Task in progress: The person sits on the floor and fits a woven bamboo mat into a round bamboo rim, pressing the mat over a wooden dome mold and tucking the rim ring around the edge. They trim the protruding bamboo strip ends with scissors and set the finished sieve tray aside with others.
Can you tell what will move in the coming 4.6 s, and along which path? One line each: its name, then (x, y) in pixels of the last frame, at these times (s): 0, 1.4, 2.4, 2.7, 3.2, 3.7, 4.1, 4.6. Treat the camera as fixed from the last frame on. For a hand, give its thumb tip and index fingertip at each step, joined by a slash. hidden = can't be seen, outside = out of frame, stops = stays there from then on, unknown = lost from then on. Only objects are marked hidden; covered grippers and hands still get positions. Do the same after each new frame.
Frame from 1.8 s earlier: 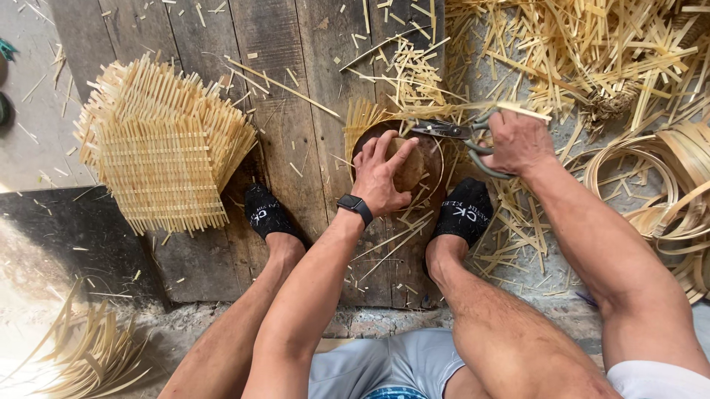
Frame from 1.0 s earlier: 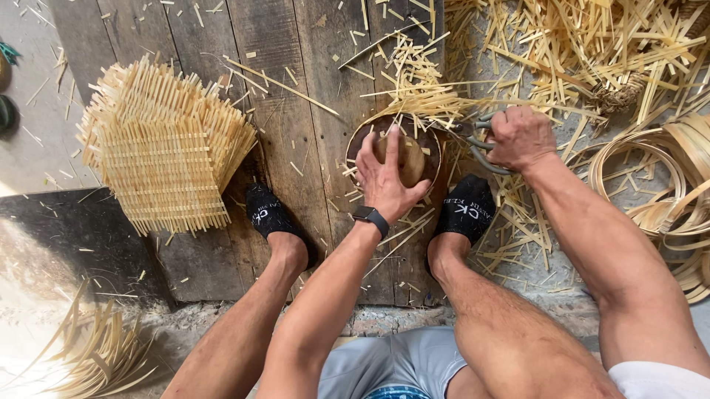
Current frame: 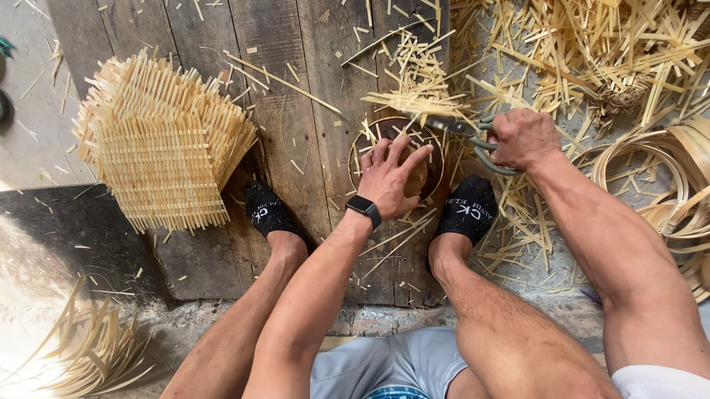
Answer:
large scissors with gray-green handles: (466, 131) (543, 85) stops
dark wooden dome mold: (399, 163) (407, 164) (400, 150) (422, 163) (476, 166) (437, 159) (383, 136) (383, 132)
round woven bamboo tray: (397, 163) (408, 162) (386, 144) (413, 150) (344, 146) hidden hidden hidden
woven bamboo mat: (161, 173) (161, 173) (161, 173) (161, 173) (161, 173) (161, 173) (161, 173) (117, 155)
left hand: (411, 202)/(431, 150) (367, 167)/(363, 166) (372, 176)/(369, 160) (388, 166)/(387, 136) (319, 163)/(323, 162) (398, 141)/(402, 151) (276, 148)/(231, 128) (196, 182)/(161, 156)
right hand: (495, 127)/(509, 133) (451, 160)/(454, 155) (438, 154)/(448, 142) (421, 165)/(420, 147) (503, 173)/(472, 157) (478, 164)/(437, 149) (426, 142)/(423, 137) (473, 132)/(473, 124)

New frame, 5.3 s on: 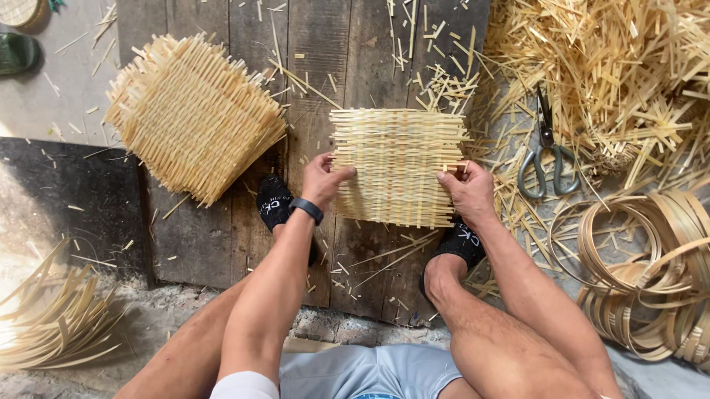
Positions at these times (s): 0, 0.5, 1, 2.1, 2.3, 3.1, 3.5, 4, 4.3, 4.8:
woven bamboo mat: (397, 166) (382, 174) (397, 172) stops
bamboo rim ring: hidden hidden (699, 290) (500, 334) (471, 317) (436, 252) (411, 218) (398, 202) (398, 201) (399, 162)
left hand: (356, 169)/(337, 150) (336, 179)/(309, 161) (303, 154)/(280, 133) (423, 223)/(436, 237) (402, 223)/(407, 239) (357, 161)/(389, 184) (348, 150)/(347, 170) (332, 142)/(351, 164) (333, 139)/(333, 159) (350, 151)/(348, 147)
right hand: (440, 174)/(445, 172) (599, 216)/(605, 220) (660, 295)/(672, 300) (460, 283)/(487, 255) (442, 243)/(460, 226) (442, 199)/(452, 169) (486, 151)/(460, 182) (473, 148)/(462, 185) (458, 160)/(461, 195) (444, 156)/(451, 151)

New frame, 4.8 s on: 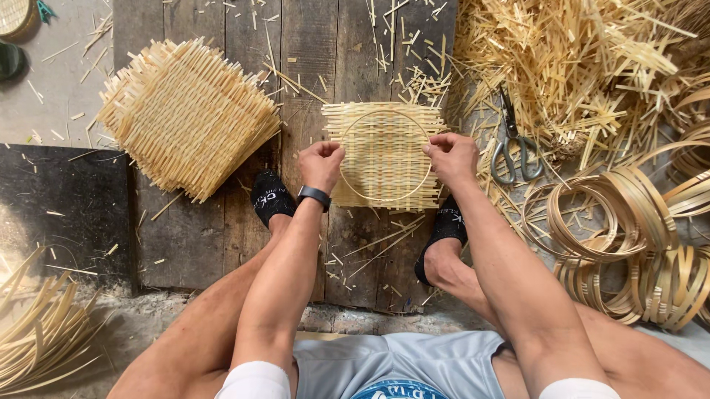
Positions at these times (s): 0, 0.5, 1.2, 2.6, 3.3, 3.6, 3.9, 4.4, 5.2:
large scissors with gray-green handles: (511, 135) (511, 135) (511, 135) (511, 135) (511, 135) (511, 135) (505, 144) (483, 200) (459, 167)
dark wooden dome mold: hidden hidden hidden hidden (400, 183) (383, 154) (386, 160) (396, 160) (400, 170)
woven bamboo mat: (384, 154) (384, 154) (384, 155) (383, 151) (403, 151) (399, 158) (400, 152) (407, 149) (409, 159)
bamboo rim ring: (385, 155) (381, 161) (381, 160) (384, 165) (395, 146) (385, 158) (386, 160) (394, 162) (398, 171)
left hand: (340, 147)/(338, 144) (339, 157)/(335, 151) (341, 155)/(337, 151) (388, 123)/(388, 125) (395, 142)/(385, 127) (379, 197)/(377, 183) (400, 179)/(370, 138) (416, 176)/(388, 131) (411, 195)/(397, 145)
right hand: (425, 148)/(431, 143) (421, 155)/(426, 147) (421, 153)/(425, 146) (398, 126)/(398, 120) (585, 138)/(593, 147) (504, 176)/(508, 168) (496, 182)/(513, 168) (470, 216)/(490, 206) (469, 174)/(483, 176)

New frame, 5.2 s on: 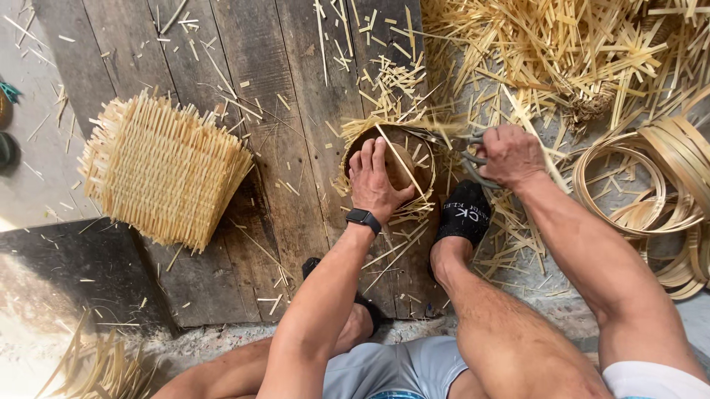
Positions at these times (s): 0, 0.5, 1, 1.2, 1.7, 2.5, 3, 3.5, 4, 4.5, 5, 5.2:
large scissors with gray-green handles: (460, 144) (454, 142) (446, 141) (435, 141) (435, 140) (431, 132) (439, 136) (445, 137) (440, 141) (513, 101) stops
dark wooden dome mold: (392, 164) (384, 163) (385, 169) (385, 173) stops
woven bamboo mat: (389, 164) (384, 163) (385, 169) (385, 172) (389, 171) (389, 174) (388, 169) (386, 174) (389, 175) (391, 177) (400, 174) (394, 173)
left hand: (411, 187)/(380, 139) (410, 188)/(374, 138) (399, 198)/(397, 145) (393, 207)/(404, 153) (404, 200)/(389, 146) (390, 215)/(414, 164) (398, 203)/(403, 153) (382, 214)/(409, 168) (392, 210)/(408, 160) (370, 137)/(363, 137) (377, 129)/(369, 128) (345, 158)/(344, 162)
right hand: (475, 145)/(492, 144) (475, 146)/(490, 141) (466, 148)/(486, 141) (462, 144)/(475, 139) (470, 147)/(476, 141) (468, 124)/(474, 134) (465, 134)/(477, 138) (470, 129)/(479, 137) (468, 142)/(483, 143) (470, 162)/(480, 151) (432, 171)/(438, 166) (431, 177)/(436, 171)

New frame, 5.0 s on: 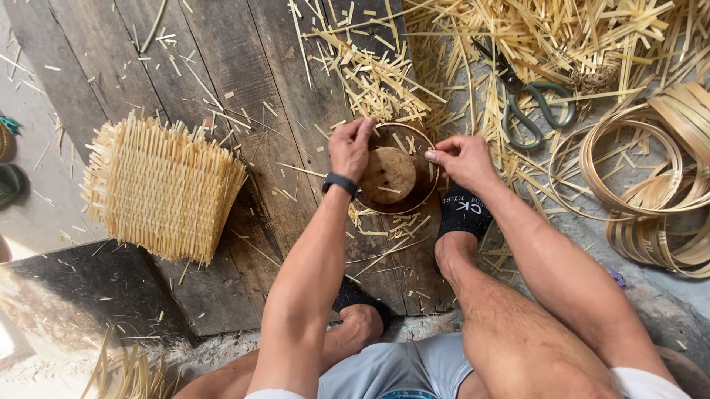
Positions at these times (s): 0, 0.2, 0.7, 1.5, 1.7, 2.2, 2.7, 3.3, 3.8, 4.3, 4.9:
dark wooden dome mold: (392, 171) (388, 168) (385, 158) (400, 157) (401, 161) (472, 165) (459, 175) (371, 142) (370, 133) stops
woven bamboo mat: (396, 167) (390, 166) (388, 159) (386, 142) (380, 154) (314, 127) outside stops
bamboo rim ring: (396, 167) (390, 166) (388, 159) (386, 142) (382, 153) (314, 127) outside stops
woven bamboo mat: (164, 188) (164, 188) (164, 188) (164, 188) (164, 188) (164, 188) (164, 188) (164, 188) (154, 169) (143, 170) (183, 166)
left hand: (370, 122)/(362, 121) (340, 155)/(340, 158) (349, 168)/(353, 169) (380, 175)/(371, 146) (346, 155)/(354, 147) (298, 163)/(304, 162) (384, 47)/(385, 54) (256, 178)/(221, 151) (207, 201)/(179, 191) (196, 202)/(194, 204) (246, 196)/(185, 183)
right hand: (431, 159)/(438, 154) (431, 166)/(436, 160) (431, 164)/(429, 160) (394, 171)/(405, 137) (422, 160)/(405, 148) (508, 165)/(483, 160) (507, 170)/(466, 164) (413, 154)/(411, 153) (422, 150)/(419, 152) (415, 159)/(412, 158) (412, 162)/(412, 161)

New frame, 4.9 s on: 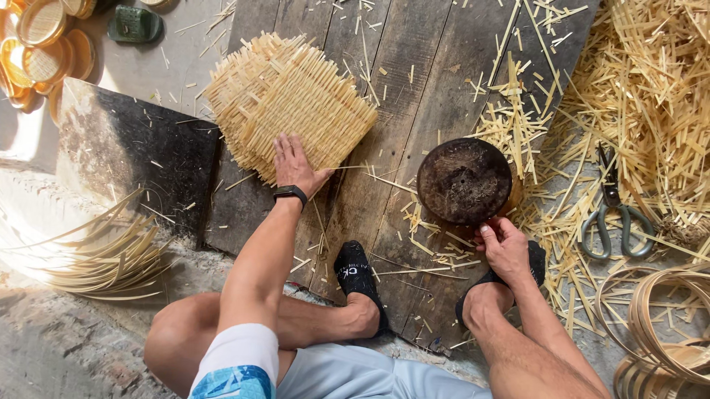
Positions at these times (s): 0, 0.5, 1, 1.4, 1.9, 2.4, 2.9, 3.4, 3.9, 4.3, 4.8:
woven bamboo mat: (307, 116) (307, 116) (462, 150) (476, 191) (473, 194) (482, 208) stops
bamboo rim ring: hidden hidden hidden hidden hidden outside outside outside (506, 398) (502, 383) (511, 240)
woven bamboo mat: (309, 120) (309, 119) (306, 136) stops
left hand: (330, 169)/(292, 130) (325, 174)/(298, 131) (405, 201)/(430, 195) (417, 200)/(415, 170) (416, 187)/(394, 157) (428, 242)/(464, 201) (434, 240)/(462, 195) (613, 334)/(643, 304) (500, 232)/(507, 292) (464, 217)/(460, 273) (434, 154)/(447, 178)
right hand: (483, 226)/(482, 226) (483, 227)/(482, 228) (532, 207)/(507, 202) (506, 211)/(510, 206) (511, 213)/(514, 207) outside outside (665, 334)/(695, 338) (510, 337)/(512, 329) (472, 289)/(491, 294) (663, 238)/(604, 250)

